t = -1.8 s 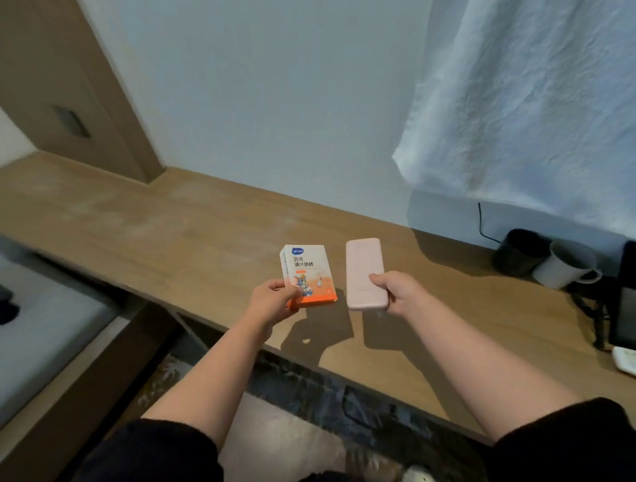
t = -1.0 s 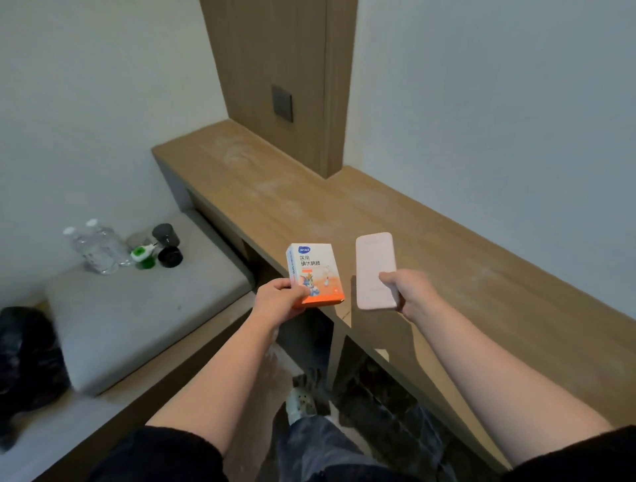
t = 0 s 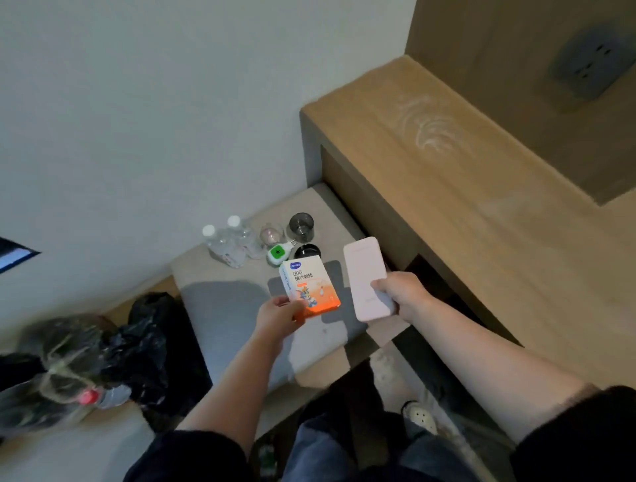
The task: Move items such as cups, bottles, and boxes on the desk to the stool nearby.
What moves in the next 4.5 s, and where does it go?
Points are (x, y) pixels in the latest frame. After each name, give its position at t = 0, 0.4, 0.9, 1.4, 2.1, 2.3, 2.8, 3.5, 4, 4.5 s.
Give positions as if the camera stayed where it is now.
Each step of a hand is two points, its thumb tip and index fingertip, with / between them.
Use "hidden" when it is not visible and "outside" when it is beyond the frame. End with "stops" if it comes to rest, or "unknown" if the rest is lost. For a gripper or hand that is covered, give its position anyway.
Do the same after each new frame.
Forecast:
orange and white box: (310, 286) (264, 295) (272, 293) (270, 288) (262, 278) (262, 278) (262, 278) hidden hidden hidden
pink power bank: (368, 278) (319, 290) (297, 294) (289, 288) (301, 297) (301, 297) (301, 297) (301, 297) hidden hidden
left hand: (303, 308)/(301, 303) (254, 307)/(250, 302) (259, 301)/(262, 296) (257, 288)/(255, 280) (300, 210)/(291, 159) (348, 208)/(332, 148) (622, 351)/outside unknown
right hand: (371, 285)/(377, 281) (323, 293)/(331, 295) (299, 301)/(303, 299) (301, 282)/(304, 289) (327, 215)/(360, 177) (374, 208)/(421, 162) outside unknown

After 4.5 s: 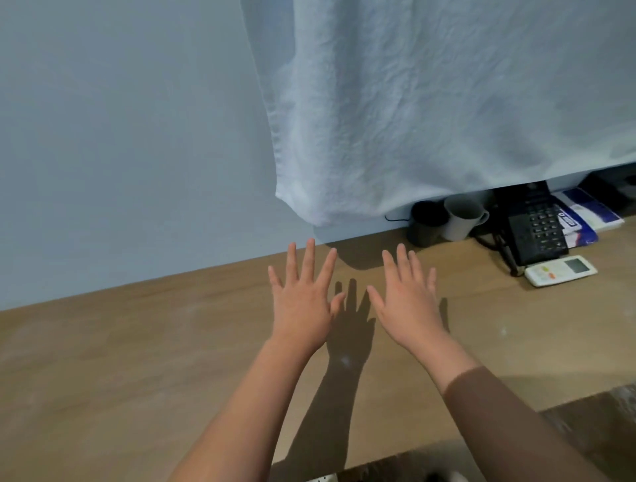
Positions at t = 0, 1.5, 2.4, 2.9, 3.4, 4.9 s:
black mug: (426, 223) (424, 220) (434, 225) (422, 246) (265, 362) outside
white mug: (463, 217) (454, 215) (467, 226) (465, 236) (324, 323) outside
left hand: (342, 288)/(331, 244) (434, 235)/(398, 210) (451, 237)/(414, 219) (444, 255)/(398, 233) (296, 369)/(233, 347) outside
right hand: (369, 280)/(387, 244) (447, 225)/(466, 196) (462, 236)/(471, 217) (457, 250)/(463, 210) (313, 351)/(321, 282) outside

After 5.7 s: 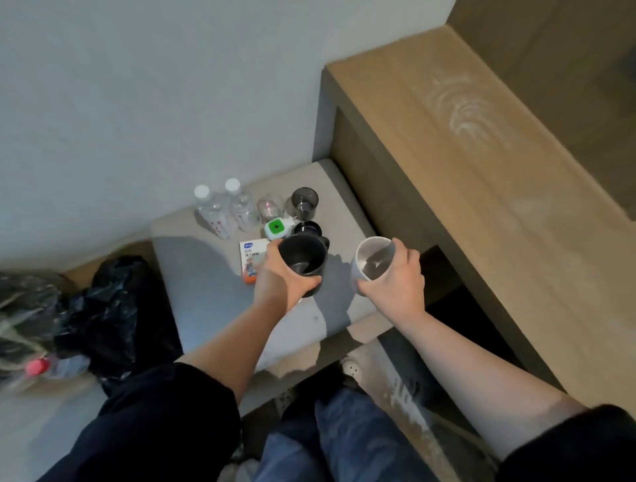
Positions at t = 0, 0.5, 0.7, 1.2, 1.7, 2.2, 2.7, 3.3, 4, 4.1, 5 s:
black mug: (303, 258) (321, 252) (321, 256) (317, 257) stops
white mug: (374, 261) (363, 251) (360, 253) (350, 255) stops
left hand: (321, 277)/(288, 243) (334, 265)/(317, 235) (336, 269)/(309, 245) (331, 268)/(306, 247) (334, 257)/(319, 226) (368, 249)/(365, 203) (516, 336)/(522, 238) outside unknown
right hand: (352, 277)/(394, 238) (347, 264)/(374, 234) (343, 265)/(370, 237) (344, 270)/(358, 234) (346, 262)/(358, 226) (386, 249)/(414, 206) (565, 342)/outside outside unknown

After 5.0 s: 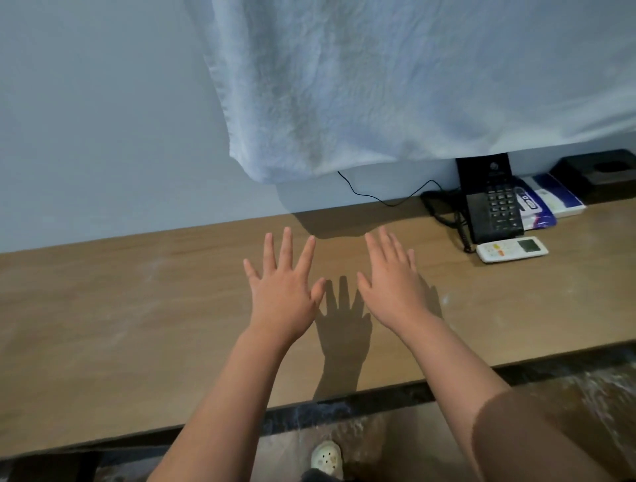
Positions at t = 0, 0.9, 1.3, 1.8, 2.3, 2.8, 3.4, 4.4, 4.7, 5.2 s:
white remote control: (512, 249) (505, 250) (497, 253) (496, 252) (441, 253) (240, 374) outside outside outside outside
left hand: (322, 272)/(310, 230) (506, 253)/(487, 231) (490, 258)/(485, 241) (488, 257)/(481, 232) (430, 272)/(414, 243) (230, 413)/(199, 378) outside outside outside outside
right hand: (359, 266)/(370, 227) (538, 253)/(532, 225) (528, 253)/(515, 229) (523, 251)/(511, 233) (469, 255)/(455, 230) (273, 357)/(252, 336) (16, 417)/outside outside outside outside

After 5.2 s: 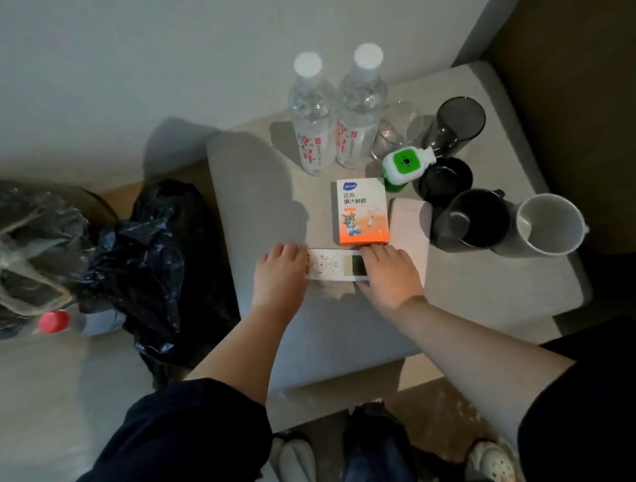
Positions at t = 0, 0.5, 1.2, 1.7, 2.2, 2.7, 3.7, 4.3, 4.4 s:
white remote control: (329, 264) (339, 274) (339, 274) (339, 274) hidden hidden hidden hidden hidden
left hand: (290, 298)/(294, 270) (363, 245)/(356, 193) unknown
right hand: (359, 280)/(361, 257) (403, 248)/(415, 204) unknown

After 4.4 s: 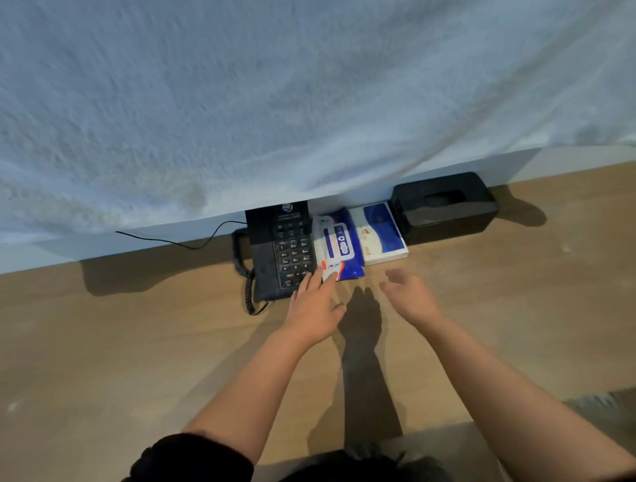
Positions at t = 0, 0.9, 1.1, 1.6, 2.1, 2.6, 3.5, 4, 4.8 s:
blue and white wet wipes pack: (338, 245) (336, 242) (349, 244) (376, 249) (357, 258) (321, 274) (327, 282) (357, 264) (254, 331)
white and blue tissue pack: (378, 233) (378, 233) (378, 233) (378, 233) (378, 233) (378, 233) (371, 229) (400, 234) (307, 281)
left hand: (343, 302)/(333, 266) (337, 286)/(335, 266) (327, 277)/(323, 267) (352, 269)/(347, 273) (349, 263)/(343, 262) (313, 274)/(302, 275) (317, 273)/(305, 274) (350, 257)/(338, 256) (245, 331)/(231, 333)
right hand: (380, 282)/(385, 270) (355, 268)/(355, 267) (367, 256)/(368, 254) (400, 252)/(401, 251) (395, 258)/(394, 262) (405, 239)/(394, 251) (376, 231)/(385, 232) (419, 252)/(413, 245) (311, 303)/(320, 279)

